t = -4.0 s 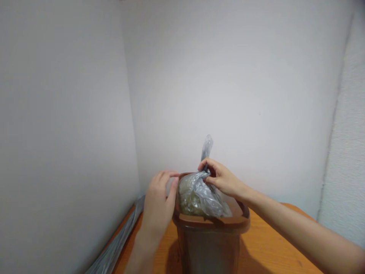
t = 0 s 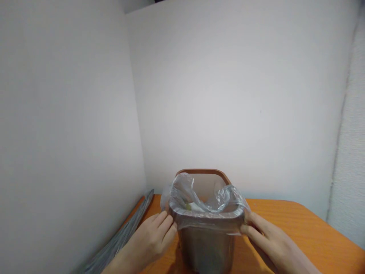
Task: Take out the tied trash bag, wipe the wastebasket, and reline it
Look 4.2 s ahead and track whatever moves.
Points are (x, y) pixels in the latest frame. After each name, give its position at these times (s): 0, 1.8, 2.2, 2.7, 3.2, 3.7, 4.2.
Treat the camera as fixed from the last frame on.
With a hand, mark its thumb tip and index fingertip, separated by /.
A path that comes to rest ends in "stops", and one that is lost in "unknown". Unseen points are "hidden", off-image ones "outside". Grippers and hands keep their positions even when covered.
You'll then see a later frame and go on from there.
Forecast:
brown translucent wastebasket: (206, 230) (206, 230) (206, 230) (206, 230) (206, 230) (206, 230) (210, 220)
clear plastic bag of trash: (204, 209) (206, 195) (208, 196) (211, 202) (209, 204) (210, 204) (210, 200)
left hand: (172, 233)/(176, 226) (175, 199)/(172, 206) (184, 204)/(182, 193) (186, 216)/(184, 217) (187, 234)/(186, 241) (169, 207)/(167, 193) (195, 216)/(179, 186)
right hand: (244, 227)/(235, 225) (235, 191)/(235, 198) (250, 212)/(245, 199) (258, 224)/(253, 223) (248, 229)/(244, 229) (256, 211)/(255, 191) (233, 218)/(237, 188)

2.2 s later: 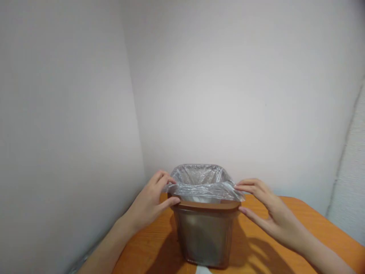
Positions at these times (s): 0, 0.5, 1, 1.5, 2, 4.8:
brown translucent wastebasket: (204, 221) (204, 221) (204, 221) (204, 221) (204, 212) (205, 215)
clear plastic bag of trash: (202, 189) (204, 194) (203, 196) (204, 196) (204, 192) (204, 187)
left hand: (176, 195)/(174, 185) (178, 207)/(176, 208) (179, 225)/(179, 231) (160, 198)/(160, 184) (186, 208)/(173, 178) (161, 177)/(162, 177)
right hand: (244, 205)/(240, 192) (251, 217)/(246, 216) (241, 222)/(237, 222) (250, 204)/(251, 184) (226, 211)/(233, 182) (244, 175)/(234, 179)

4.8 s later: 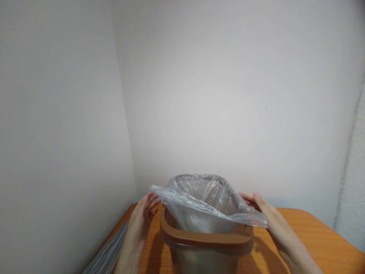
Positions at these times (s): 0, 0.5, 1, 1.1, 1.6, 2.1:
clear plastic bag of trash: (204, 207) (204, 205) (204, 202) (204, 202) (204, 205) (202, 216)
right hand: (253, 193)/(239, 196) (231, 190)/(230, 196) unknown

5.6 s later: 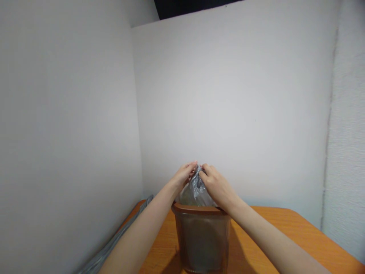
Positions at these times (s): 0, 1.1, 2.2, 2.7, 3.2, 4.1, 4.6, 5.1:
brown translucent wastebasket: (202, 231) (202, 231) hidden (203, 220) (202, 216) (206, 226) (208, 228) (210, 227)
clear plastic bag of trash: (198, 195) (199, 201) (290, 210) (289, 219) stops
white wipe: outside outside outside outside outside (199, 266) (187, 230) (190, 241)
right hand: (204, 178)/(198, 177) (198, 175)/(198, 172) (298, 189)/(292, 185) (295, 204)/(297, 199) (231, 203)/(225, 201) outside (189, 244)/(186, 229) (194, 257)/(192, 238)

